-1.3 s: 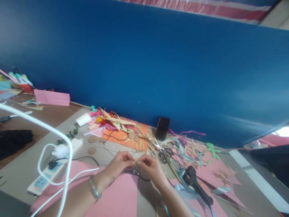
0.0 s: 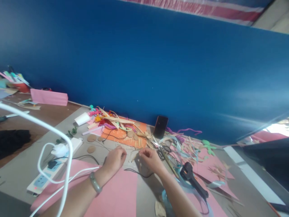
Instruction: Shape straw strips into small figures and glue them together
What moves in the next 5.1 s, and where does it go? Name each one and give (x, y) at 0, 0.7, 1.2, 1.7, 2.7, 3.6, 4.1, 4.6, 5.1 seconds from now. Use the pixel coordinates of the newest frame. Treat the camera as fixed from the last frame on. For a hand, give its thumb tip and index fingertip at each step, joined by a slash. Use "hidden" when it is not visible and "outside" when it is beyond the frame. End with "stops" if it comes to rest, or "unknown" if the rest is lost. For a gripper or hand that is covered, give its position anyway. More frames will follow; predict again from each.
left hand: (124, 155)/(126, 158) (123, 155)/(125, 159) (126, 155)/(127, 158) (133, 160)/(133, 163) (135, 157)/(133, 157) (135, 157)/(135, 163) (135, 160)/(134, 163) (135, 156)/(133, 159) (134, 155)/(132, 158)
right hand: (141, 154)/(140, 156) (135, 149)/(135, 150) (136, 149)/(135, 148) (138, 146)/(137, 146) (138, 155)/(141, 157) (138, 155)/(139, 157) (136, 157)/(138, 158) (136, 152)/(137, 156) (134, 153)/(136, 156)

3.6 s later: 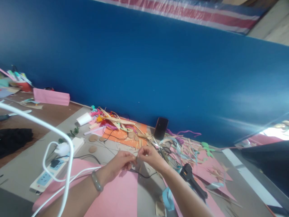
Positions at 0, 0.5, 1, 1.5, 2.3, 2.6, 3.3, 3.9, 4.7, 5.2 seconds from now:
right hand: (140, 156)/(140, 158) (138, 157)/(139, 158) (138, 152)/(139, 156) stops

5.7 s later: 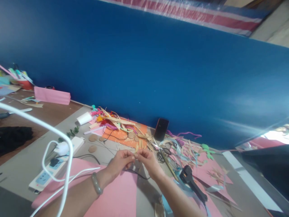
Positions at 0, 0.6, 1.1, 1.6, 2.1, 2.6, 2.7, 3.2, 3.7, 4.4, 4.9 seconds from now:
black hot glue gun: (191, 181) (191, 181) (191, 181) (191, 181) (191, 181) (193, 180) (195, 179) (178, 170) (155, 153) (153, 146) (151, 146)
right hand: (135, 154)/(137, 157) (134, 153)/(137, 158) (135, 154)/(140, 159) (135, 154)/(139, 159) (160, 167)/(159, 164) (196, 185)/(194, 181) (200, 185)/(196, 180) (168, 172)/(168, 169) (139, 155)/(144, 155) (139, 150)/(142, 153) (138, 152)/(140, 155)

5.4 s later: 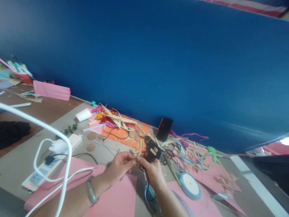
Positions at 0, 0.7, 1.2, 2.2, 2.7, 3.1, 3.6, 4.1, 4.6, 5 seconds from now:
small tan straw strip piece: (136, 156) (135, 155) (135, 156) (137, 154) (132, 153) (134, 155) (139, 169) (139, 165) (134, 158) (134, 155)
black hot glue gun: (153, 151) (152, 152) (152, 153) (155, 155) (158, 158) (159, 176) (161, 183) (168, 203) stops
black-handled scissors: (168, 159) (168, 159) (168, 159) (168, 159) (168, 159) (168, 159) (168, 159) (168, 159) (163, 153) (165, 154)
left hand: (137, 160)/(134, 163) (135, 154)/(132, 159) (137, 157)/(132, 159) (136, 157)/(134, 157) (131, 153)/(128, 155) (133, 157)/(127, 159) (137, 170)/(134, 170) (137, 164)/(135, 167) (135, 159)/(133, 161) (134, 155)/(131, 159)
right hand: (138, 155)/(141, 159) (137, 155)/(143, 153) (136, 155)/(141, 156) (139, 153)/(143, 155) (157, 161)/(158, 156) (167, 183)/(161, 171) (145, 175)/(143, 166) (139, 166)/(139, 173) (170, 155)/(168, 155) (174, 152)/(169, 151)

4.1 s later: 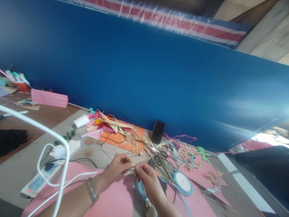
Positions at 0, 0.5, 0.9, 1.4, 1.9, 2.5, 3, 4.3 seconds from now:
small tan straw strip piece: (135, 165) (131, 159) (131, 156) (130, 155) (133, 164) (133, 162) (131, 160) (131, 160)
black-handled scissors: (157, 155) (157, 154) (159, 154) (163, 154) (147, 163) (133, 166) (140, 165) (142, 172)
left hand: (134, 164)/(132, 167) (132, 159)/(129, 162) (131, 156)/(128, 160) (129, 155)/(128, 159) (133, 167)/(132, 168) (132, 164)/(133, 166) (131, 163)/(131, 162) (131, 164)/(128, 163)
right hand: (135, 165)/(135, 172) (163, 156)/(162, 156) (167, 153)/(163, 152) (164, 157)/(166, 154) (145, 168)/(145, 166) (142, 165)/(135, 174) (142, 171)/(142, 176) (149, 185)/(150, 180)

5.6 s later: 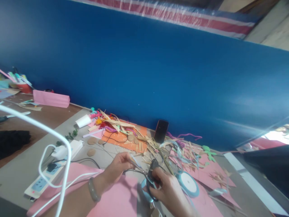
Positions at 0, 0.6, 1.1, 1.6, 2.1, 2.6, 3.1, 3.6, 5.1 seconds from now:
right hand: (153, 186)/(157, 185) (148, 187)/(154, 181) (148, 187)/(154, 182) (148, 187)/(156, 185) (148, 187)/(157, 186) (148, 185)/(156, 185) (151, 184)/(158, 185) (148, 187)/(155, 183) (146, 190)/(153, 183)

